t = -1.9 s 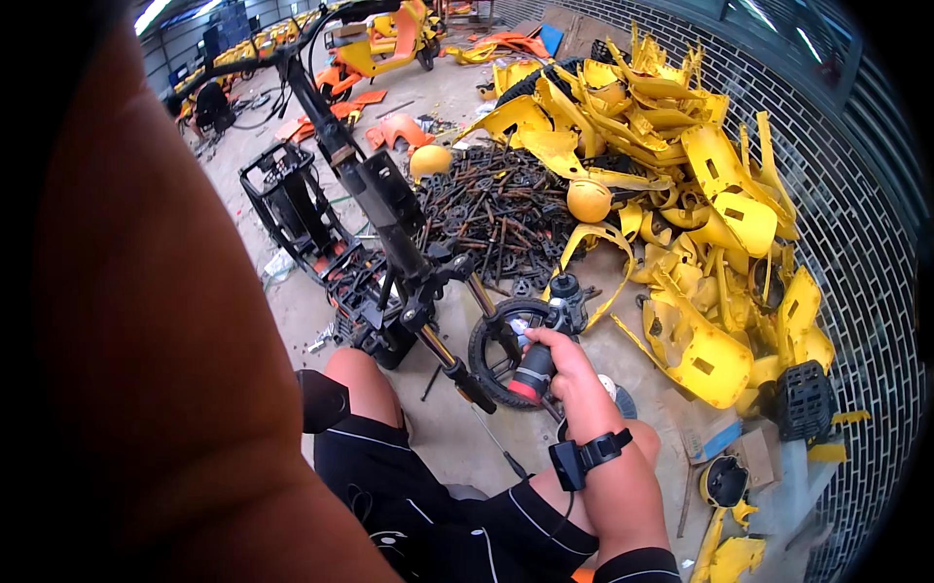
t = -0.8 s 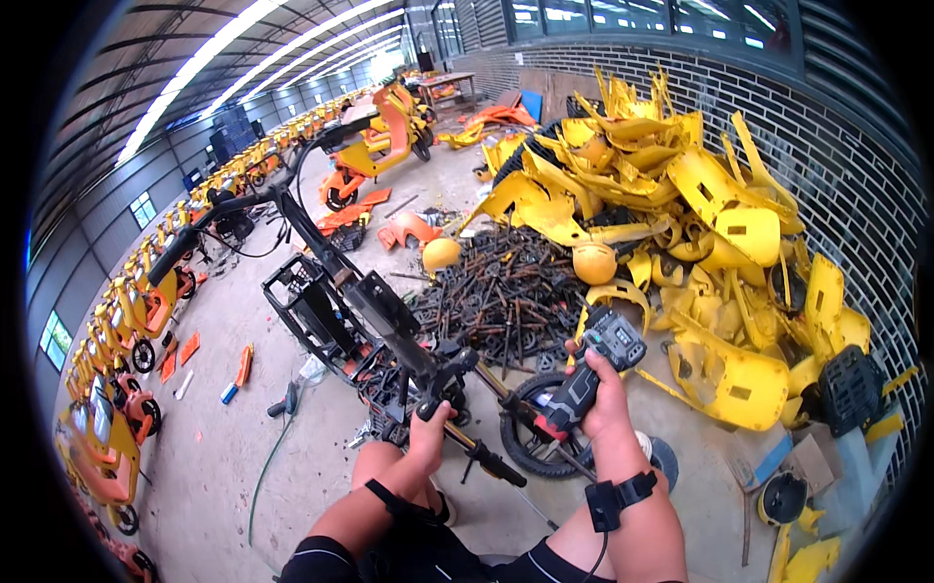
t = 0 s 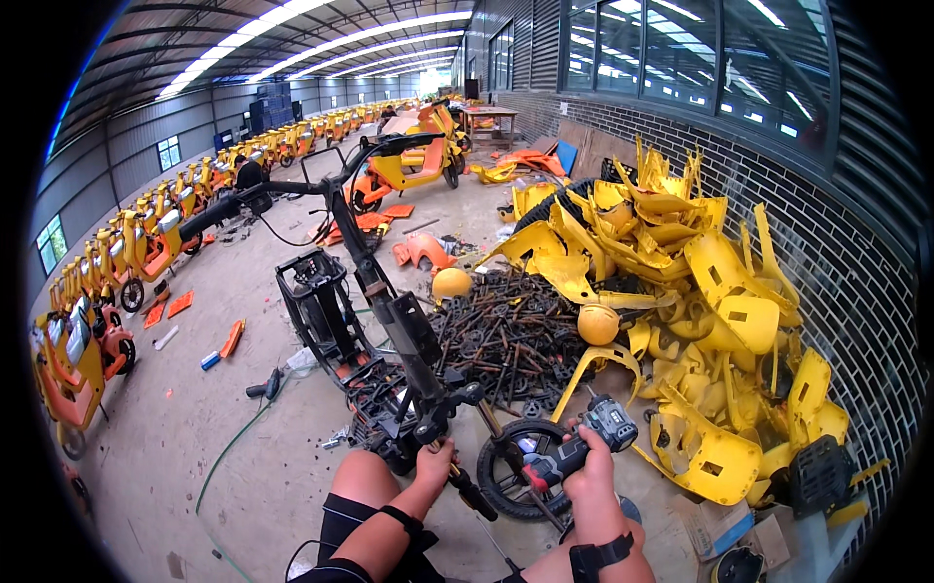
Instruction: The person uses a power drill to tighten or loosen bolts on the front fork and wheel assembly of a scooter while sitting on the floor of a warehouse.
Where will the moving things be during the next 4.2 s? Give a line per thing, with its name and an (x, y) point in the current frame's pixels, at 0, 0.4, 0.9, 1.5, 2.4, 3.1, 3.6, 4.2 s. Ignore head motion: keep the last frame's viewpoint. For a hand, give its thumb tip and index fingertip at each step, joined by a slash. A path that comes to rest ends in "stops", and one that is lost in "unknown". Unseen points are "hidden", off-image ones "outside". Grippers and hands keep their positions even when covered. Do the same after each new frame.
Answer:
grey and red cordless drill: (584, 442) (591, 448) (586, 460) (573, 461) (541, 454) (541, 449) (530, 455) (525, 463)
left hand: (451, 438)/(453, 445) (443, 437)/(443, 442) (456, 454)/(437, 442) (449, 450)/(438, 450) (485, 476)/(470, 460) (479, 441)/(479, 444) (483, 458)/(482, 461) (483, 456)/(479, 462)
right hand: (582, 428)/(578, 423) (586, 436)/(581, 432) (589, 443)/(586, 439) (571, 450)/(567, 447) (535, 441)/(533, 440) (530, 443)/(525, 437) (514, 453)/(512, 446) (517, 450)/(510, 452)

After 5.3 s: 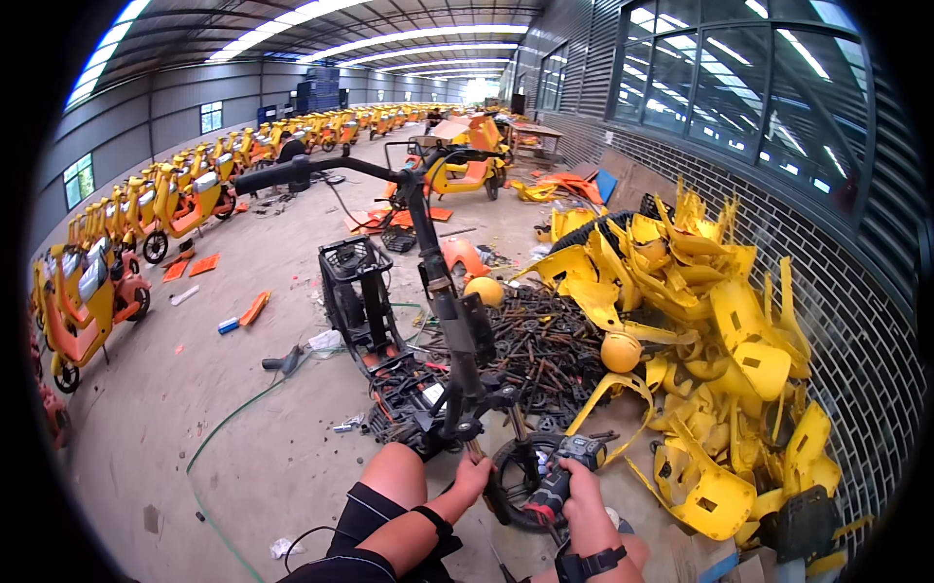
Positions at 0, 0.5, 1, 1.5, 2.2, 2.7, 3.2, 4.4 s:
grey and red cordless drill: (565, 474) (571, 477) (578, 450) (558, 451) (562, 453) (559, 476) (545, 475) (558, 480)
left hand: (489, 463)/(487, 463) (473, 450)/(470, 446) (476, 451)/(475, 452) (491, 468)/(494, 467) (501, 458)/(503, 457) (503, 445)/(494, 456) (504, 448)/(493, 458) (471, 437)/(469, 447)
right hand: (562, 461)/(556, 462) (568, 464)/(561, 465) (575, 445)/(566, 434) (553, 441)/(545, 438) (559, 442)/(549, 439) (548, 471)/(539, 461) (531, 473)/(524, 468) (543, 477)/(537, 472)

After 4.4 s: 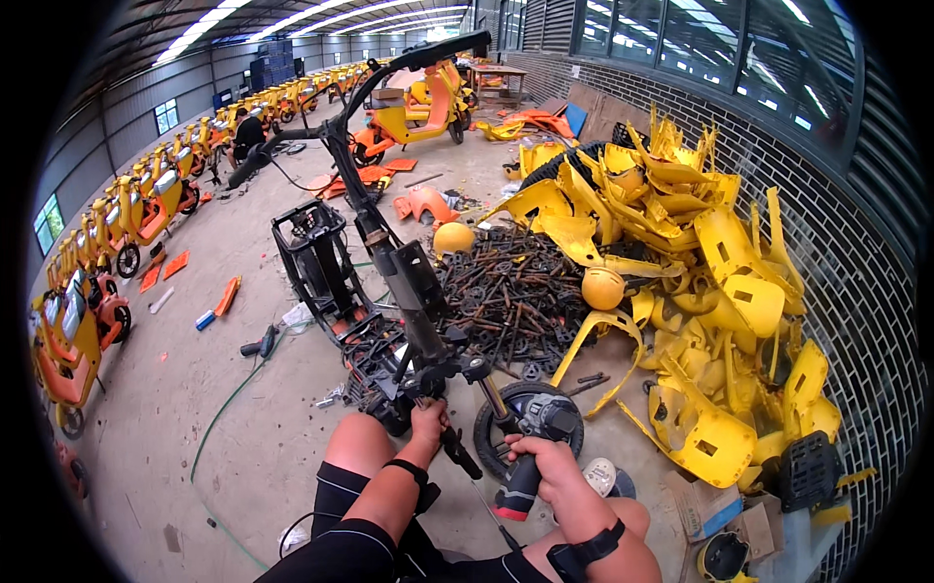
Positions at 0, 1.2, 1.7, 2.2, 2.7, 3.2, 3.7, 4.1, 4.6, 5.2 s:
grey and red cordless drill: (534, 447) (532, 437) (523, 437) (518, 443) (512, 443) (491, 412) (480, 403) (476, 406) (487, 397) (483, 405)
black scooter fork and handlebar assembly: (406, 284) (401, 283) (404, 282) (409, 281) (402, 284) (392, 274) (394, 278) (395, 274) (374, 272) (393, 271)
left hand: (444, 400)/(443, 410) (452, 422)/(451, 429) (452, 422)/(448, 431) (460, 427)/(455, 437) (448, 407)/(447, 409) (440, 399)/(447, 405) (456, 410)/(458, 406) (454, 410)/(458, 404) (436, 406)/(436, 396) (445, 399)/(451, 399)
right hand: (517, 446)/(510, 440) (521, 423)/(514, 425) (509, 434)/(503, 427) (501, 440)/(495, 437) (500, 440)/(483, 425) (475, 405)/(465, 407) (466, 394)/(457, 400) (463, 396)/(454, 402) (481, 387)/(466, 380) (474, 408)/(454, 392)

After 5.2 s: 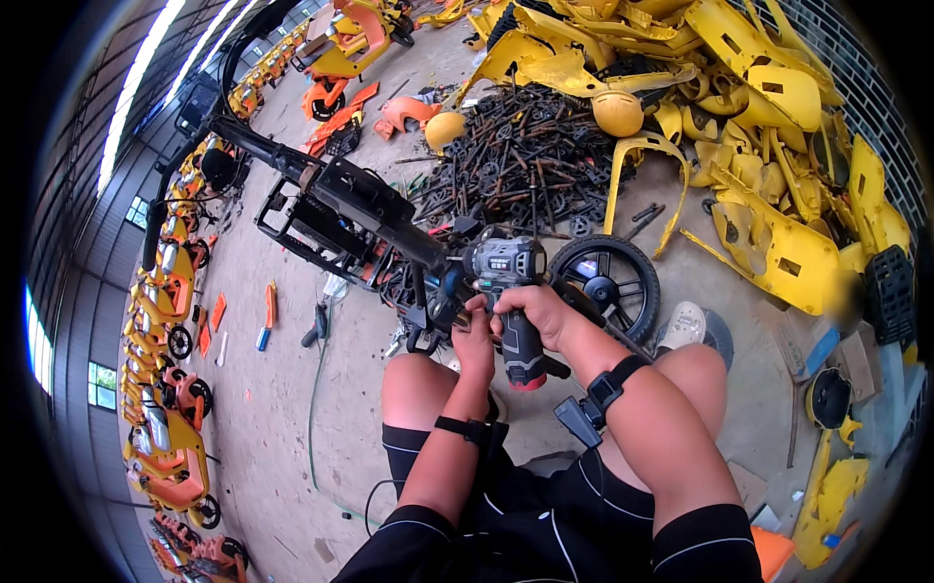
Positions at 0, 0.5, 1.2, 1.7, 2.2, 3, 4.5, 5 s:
grey and red cordless drill: (512, 299) (543, 321) (526, 305) (514, 302) (513, 303) (508, 300) (510, 295) (515, 282)
right hand: (501, 309)/(475, 297) (529, 325)/(510, 326) (517, 301)/(491, 291) (495, 293)/(487, 296) (496, 295)/(485, 297) (490, 297)/(480, 300) (491, 291)/(480, 297) (495, 281)/(487, 290)

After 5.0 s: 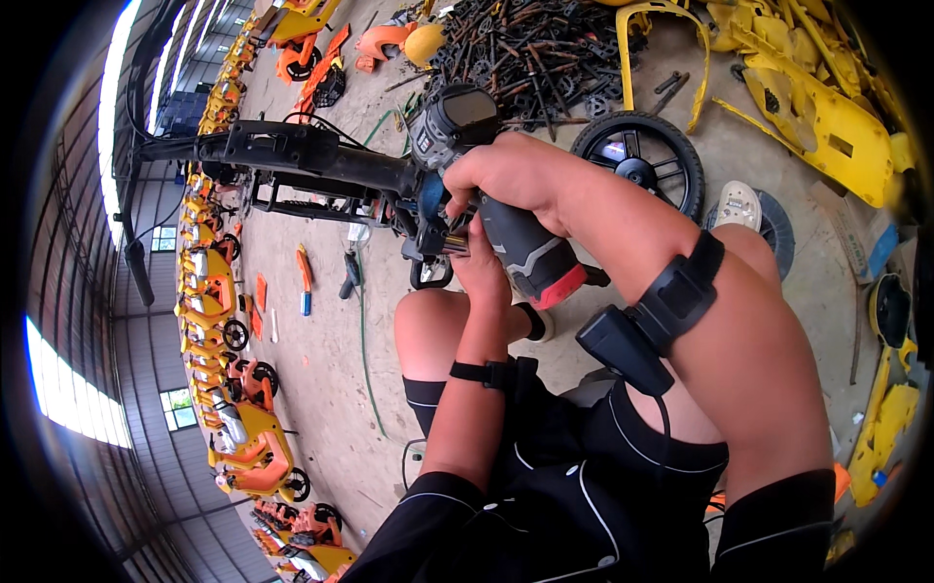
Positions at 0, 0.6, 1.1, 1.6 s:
grey and red cordless drill: (489, 189) (582, 175) (651, 211) (536, 191)
black scooter fork and handlebar assembly: (299, 152) (318, 149) stops
right hand: (457, 196)/(455, 209) (610, 212)/(482, 171) (690, 262)/(531, 180) (519, 197)/(501, 194)

